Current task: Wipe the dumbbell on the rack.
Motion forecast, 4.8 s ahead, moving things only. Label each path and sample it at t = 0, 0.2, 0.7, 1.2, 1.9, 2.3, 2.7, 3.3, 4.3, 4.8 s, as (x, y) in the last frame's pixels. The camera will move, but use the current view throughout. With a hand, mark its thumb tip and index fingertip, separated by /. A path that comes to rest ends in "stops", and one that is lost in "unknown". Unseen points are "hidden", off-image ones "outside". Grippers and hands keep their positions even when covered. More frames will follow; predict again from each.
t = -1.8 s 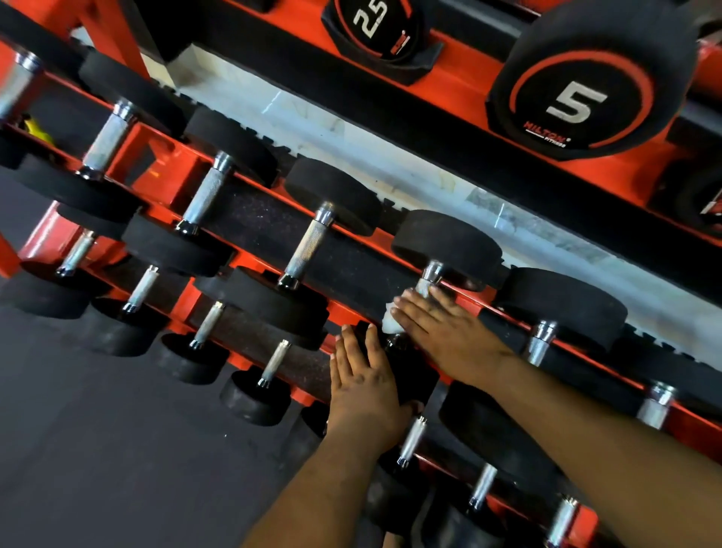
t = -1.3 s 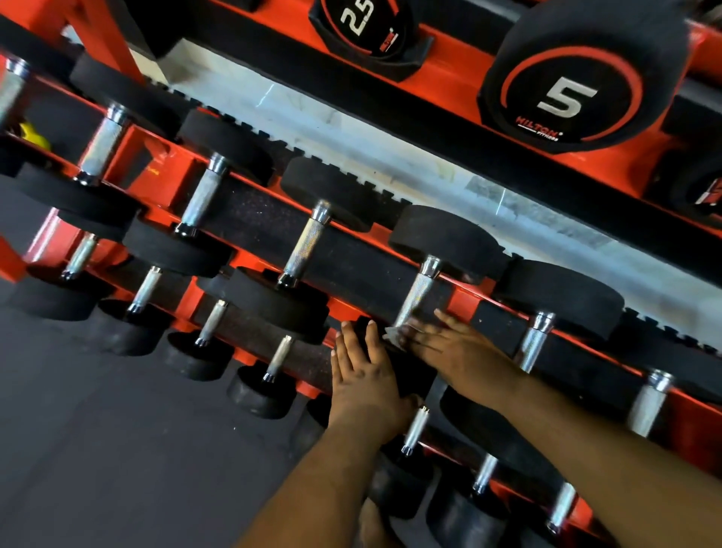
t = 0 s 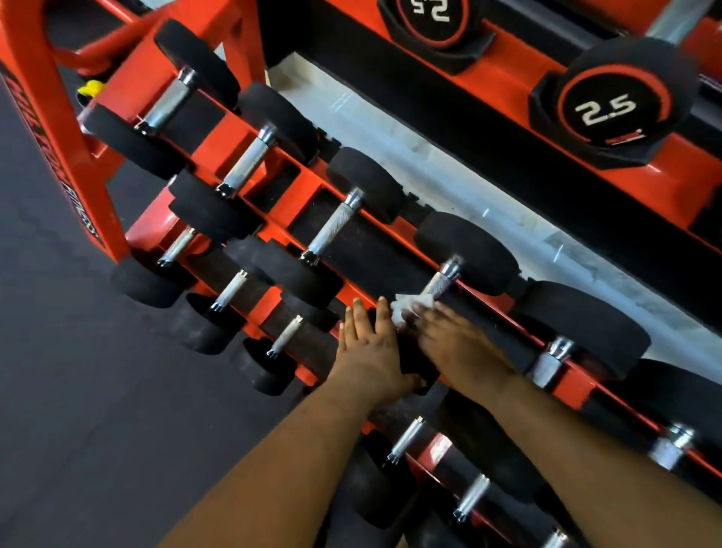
white wet wipe: (411, 307) (432, 277) (429, 275) (403, 313) (409, 324) (450, 326) (425, 330) (434, 318) (418, 296) (439, 291)
right hand: (428, 344)/(407, 324) (450, 318)/(429, 284) (448, 309)/(429, 271) (433, 340)/(406, 321) (428, 354)/(404, 330) (456, 328)/(460, 306) (419, 312)/(420, 309) (429, 328)/(427, 302) (410, 308)/(412, 299) (438, 274)/(437, 269)

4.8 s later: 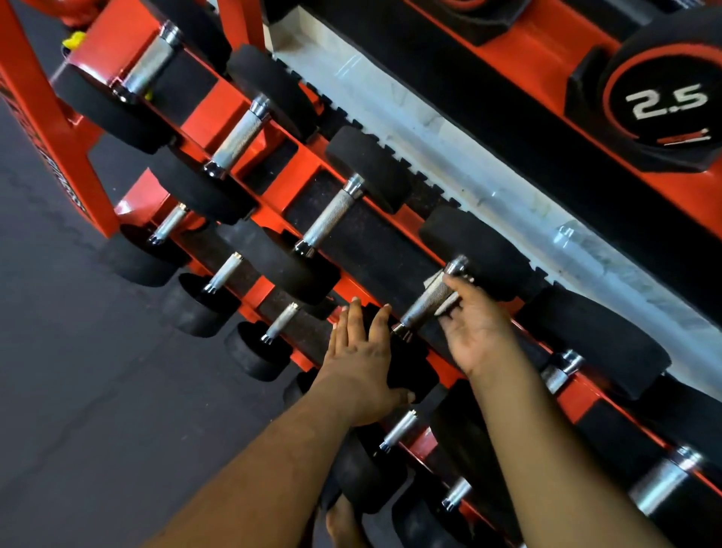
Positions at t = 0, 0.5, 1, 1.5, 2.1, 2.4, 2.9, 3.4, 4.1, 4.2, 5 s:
white wet wipe: (442, 294) (445, 298) (413, 297) (437, 294) (441, 268) (438, 271) (437, 275) (411, 309) (449, 300) (439, 290) (432, 352)
left hand: (412, 392)/(384, 299) (413, 392)/(386, 298) (412, 392)/(385, 299) (411, 393)/(385, 298) (411, 392)/(386, 298) (413, 391)/(385, 299) (414, 391)/(386, 299) (413, 391)/(385, 302) (415, 388)/(385, 304) (414, 387)/(383, 303) (403, 386)/(363, 304)
right hand: (442, 276)/(442, 270) (440, 270)/(435, 272) (424, 285)/(416, 284) (440, 293)/(433, 287) (446, 311)/(438, 271) (454, 308)/(426, 274) (469, 318)/(438, 274) (425, 338)/(409, 320) (441, 275)/(445, 269) (432, 270)/(433, 267) (437, 348)/(430, 340)

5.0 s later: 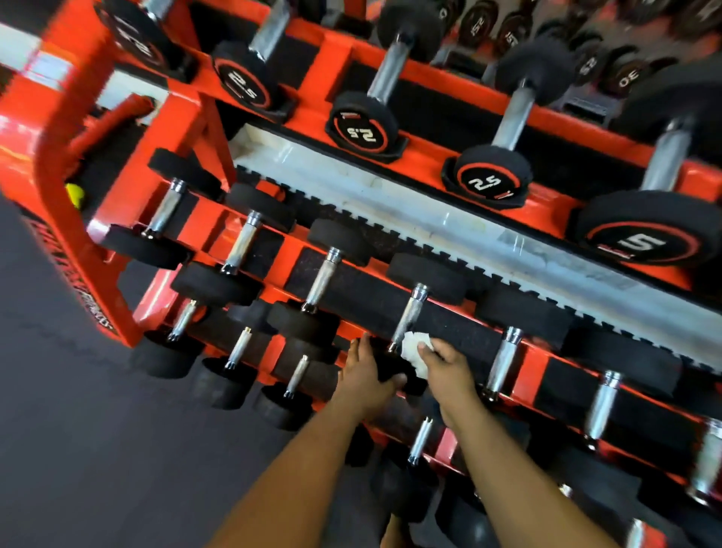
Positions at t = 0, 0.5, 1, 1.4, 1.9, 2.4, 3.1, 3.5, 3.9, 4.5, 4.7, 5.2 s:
white wet wipe: (416, 351) (379, 423) outside outside outside outside outside (64, 489) (117, 429) outside outside outside
left hand: (404, 381)/(362, 334) (367, 423)/(362, 439) (366, 538)/outside outside outside outside unknown
right hand: (419, 348)/(412, 344) (386, 410)/(387, 397) outside/(402, 514) outside unknown

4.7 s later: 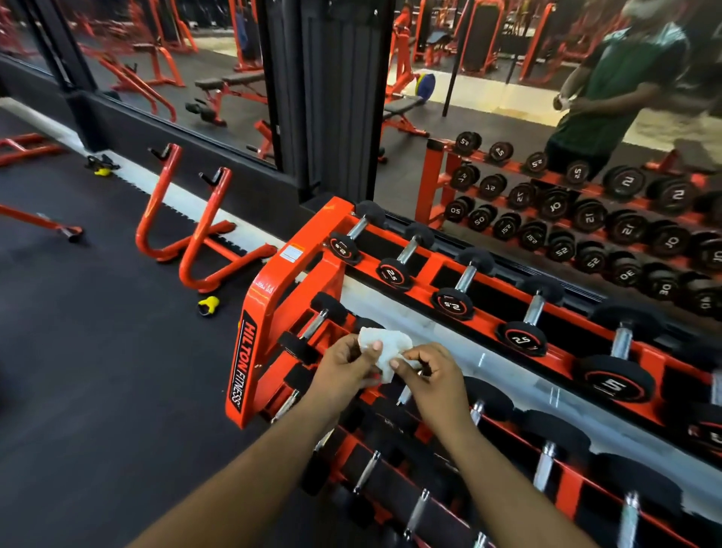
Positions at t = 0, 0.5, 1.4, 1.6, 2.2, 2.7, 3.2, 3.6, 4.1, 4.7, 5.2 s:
white wet wipe: (385, 350) (381, 343) (413, 362) (410, 360) (386, 356) (368, 365) (360, 356) (345, 363) (359, 348) (410, 347) (415, 357)
left hand: (379, 344)/(381, 350) (357, 340)/(364, 342) (399, 343)/(405, 335) (397, 332)/(402, 324) (368, 338)/(373, 348) (345, 357)/(356, 349) (342, 361)/(347, 341) (333, 366)/(352, 338) (357, 348)/(360, 345) (394, 336)/(408, 337) (412, 361)/(415, 341)
right hand: (392, 362)/(398, 362) (410, 357)/(405, 362) (431, 345)/(443, 328) (413, 352)/(414, 350) (409, 347)/(400, 362) (398, 364)/(382, 353) (378, 357)/(384, 337) (348, 346)/(351, 325) (365, 350)/(365, 352) (431, 346)/(417, 338) (430, 375)/(429, 359)

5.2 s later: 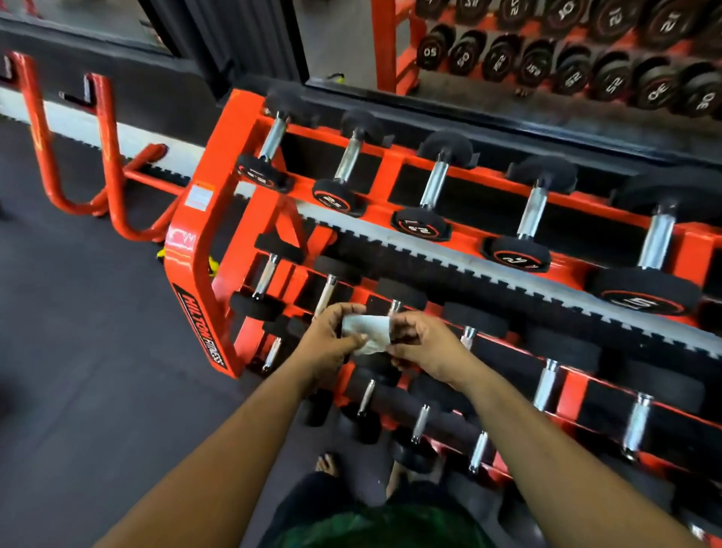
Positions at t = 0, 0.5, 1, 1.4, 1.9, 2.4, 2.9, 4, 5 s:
white wet wipe: (367, 333) (375, 343) (409, 329) (399, 317) (385, 313) (393, 322) (384, 318) (376, 331) (384, 330)
left hand: (363, 341)/(363, 314) (376, 342)/(369, 320) (390, 350)/(361, 330) (395, 359)/(352, 333) stops
right hand: (391, 353)/(387, 330) (375, 340)/(375, 336) (410, 333)/(405, 324) (393, 315)/(391, 310) (387, 308)/(382, 309) (388, 311)/(388, 312) (385, 309)/(382, 312) (375, 325)/(373, 332) (396, 351)/(377, 339)

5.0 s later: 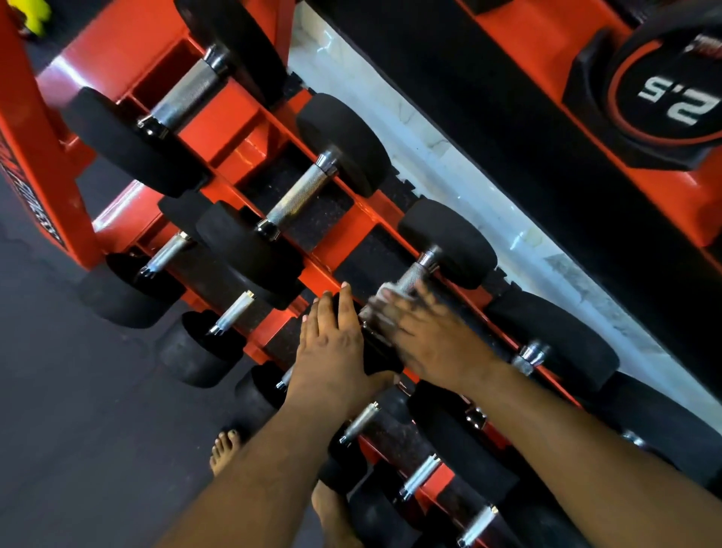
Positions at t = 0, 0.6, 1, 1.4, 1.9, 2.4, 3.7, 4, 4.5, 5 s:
white wet wipe: (389, 296) (386, 299) (390, 296) (408, 272) (405, 283) (423, 314) (421, 292) (411, 276) (387, 282) (295, 191)
left hand: (400, 370)/(338, 276) (399, 371)/(340, 279) (399, 371)/(341, 279) (400, 370)/(342, 280) (395, 371)/(343, 279) (395, 372)/(344, 281) (393, 370)/(346, 282) (394, 371)/(348, 284) (327, 329)/(305, 256) (281, 273)/(223, 178)
right hand: (397, 340)/(372, 307) (396, 341)/(368, 314) (392, 336)/(372, 310) (409, 311)/(397, 273) (418, 317)/(390, 279) (425, 314)/(419, 297) (409, 309)/(413, 283) (426, 312)/(407, 270) (406, 312)/(383, 268) (320, 222)/(285, 183)

